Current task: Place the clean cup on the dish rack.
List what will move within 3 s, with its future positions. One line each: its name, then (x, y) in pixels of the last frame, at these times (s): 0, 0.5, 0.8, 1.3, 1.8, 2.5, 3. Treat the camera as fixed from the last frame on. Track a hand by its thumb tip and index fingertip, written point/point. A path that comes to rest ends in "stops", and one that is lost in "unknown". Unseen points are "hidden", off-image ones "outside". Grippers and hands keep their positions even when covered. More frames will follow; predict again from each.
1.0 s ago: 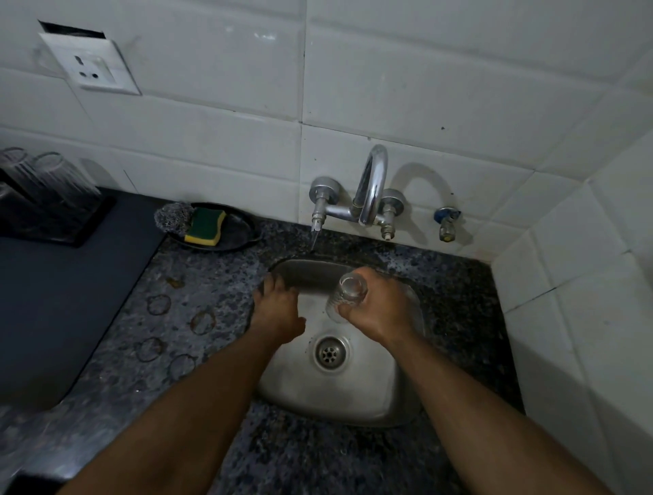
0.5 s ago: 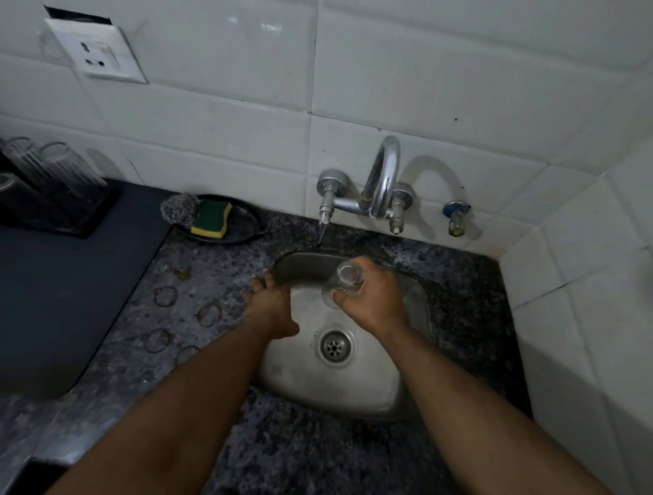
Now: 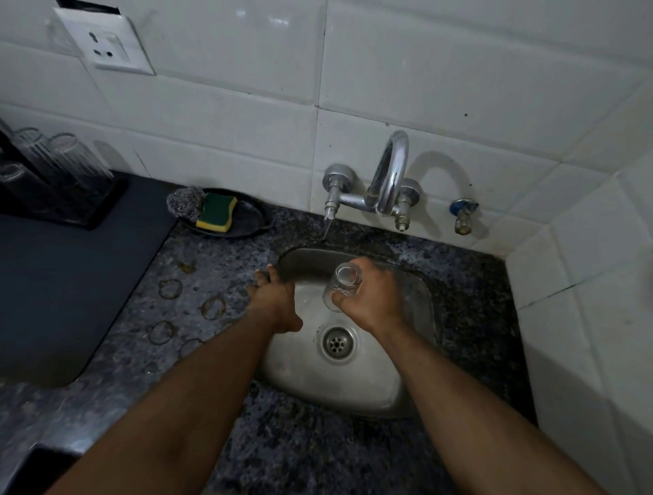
clear drinking glass: (342, 285) (295, 281) (194, 253) (59, 202) (30, 184) (47, 186) (43, 187)
left hand: (299, 322)/(287, 282) (258, 301)/(253, 294) (157, 284)/(158, 270) (46, 266)/(42, 246) (47, 267)/(38, 234) (49, 266)/(37, 234) (43, 260)/(34, 231)
right hand: (331, 293)/(346, 270) (279, 294)/(295, 272) (173, 269)/(193, 244) (39, 218)/(57, 192) (23, 197)/(30, 171) (39, 200)/(46, 170) (49, 204)/(49, 156)

